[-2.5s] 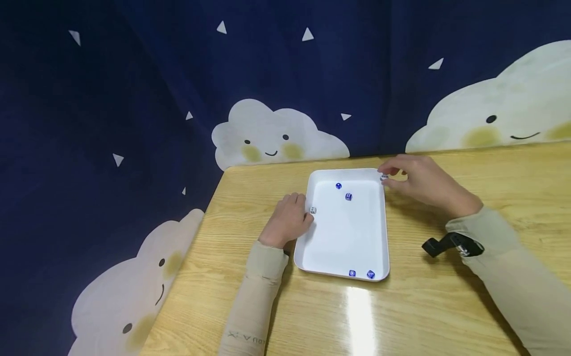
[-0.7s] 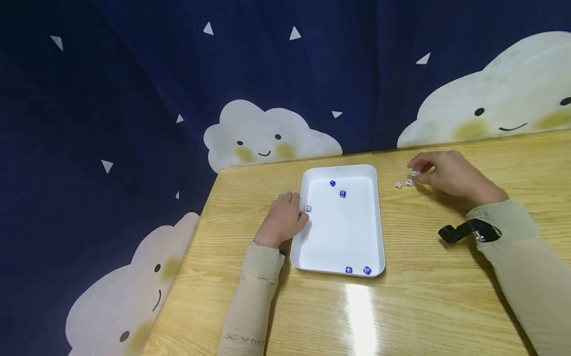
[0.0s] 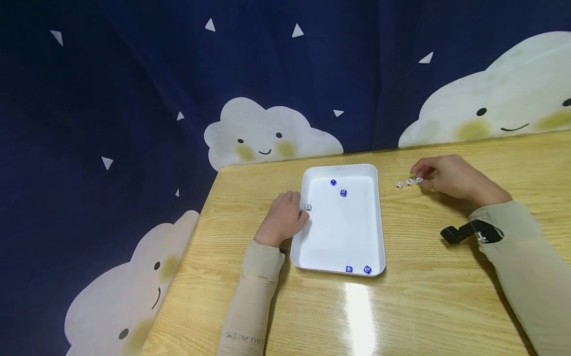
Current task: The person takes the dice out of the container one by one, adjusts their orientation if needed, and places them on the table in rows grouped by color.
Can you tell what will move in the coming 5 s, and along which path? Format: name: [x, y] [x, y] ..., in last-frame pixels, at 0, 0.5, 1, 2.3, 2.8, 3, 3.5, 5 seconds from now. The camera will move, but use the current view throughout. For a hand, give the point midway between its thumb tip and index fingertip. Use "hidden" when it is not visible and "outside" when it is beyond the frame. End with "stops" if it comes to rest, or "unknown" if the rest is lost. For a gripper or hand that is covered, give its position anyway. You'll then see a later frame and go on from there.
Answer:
right hand: [418, 179] [415, 175] [410, 175] [390, 177] [365, 176] [354, 176] [332, 181] [311, 202]

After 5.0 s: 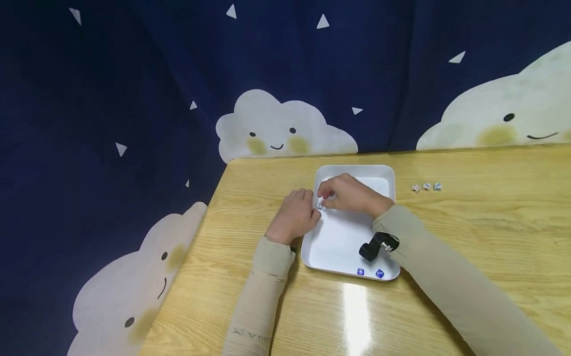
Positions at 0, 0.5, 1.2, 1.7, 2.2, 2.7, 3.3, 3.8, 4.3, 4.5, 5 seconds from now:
white die: [320, 207] [320, 207] [319, 207] [319, 207] [321, 206] [322, 205] [322, 203] [323, 199] [326, 191] [330, 188] [341, 185]
right hand: [324, 201] [323, 203] [322, 208] [323, 207] [324, 207] [324, 208] [324, 205] [322, 201] [327, 193] [330, 190] [342, 186]

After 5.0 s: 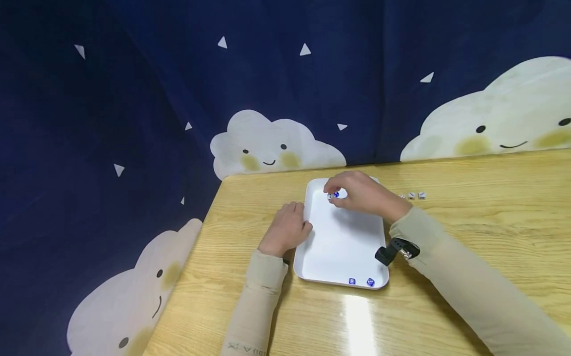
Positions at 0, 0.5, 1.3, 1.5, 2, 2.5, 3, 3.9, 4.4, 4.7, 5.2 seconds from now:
white die: [330, 196] [343, 193] [366, 190] [371, 189] [377, 190] [385, 188] [393, 187] [405, 183] [409, 183] [412, 182] [418, 181]
right hand: [331, 197] [343, 194] [366, 191] [371, 191] [378, 190] [386, 188] [393, 186] [405, 183] [409, 182] [411, 181] [416, 181]

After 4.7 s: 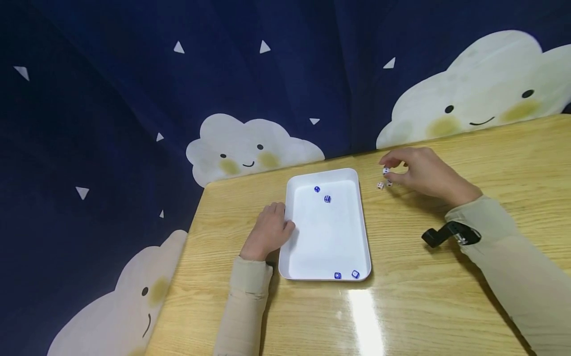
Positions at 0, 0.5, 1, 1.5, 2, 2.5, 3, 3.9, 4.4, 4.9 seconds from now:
white die: [386, 170] [392, 169] [398, 170] [403, 172] [407, 175] [408, 177] [407, 177] hidden hidden [404, 179]
right hand: [385, 170] [390, 169] [398, 169] [402, 170] [406, 173] [407, 175] [406, 174] [379, 178] [363, 189] [351, 203]

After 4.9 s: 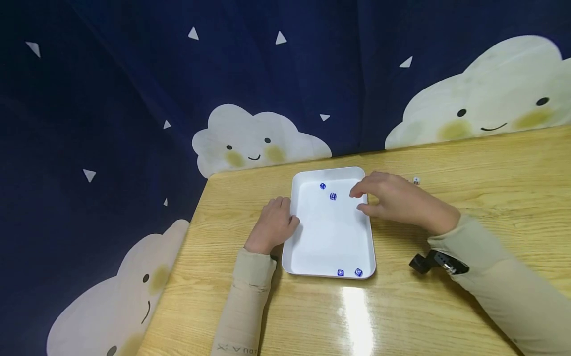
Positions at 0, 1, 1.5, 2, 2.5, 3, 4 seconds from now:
right hand: [359, 202] [343, 225] [338, 236] [336, 248] [335, 255] [335, 261] [339, 272]

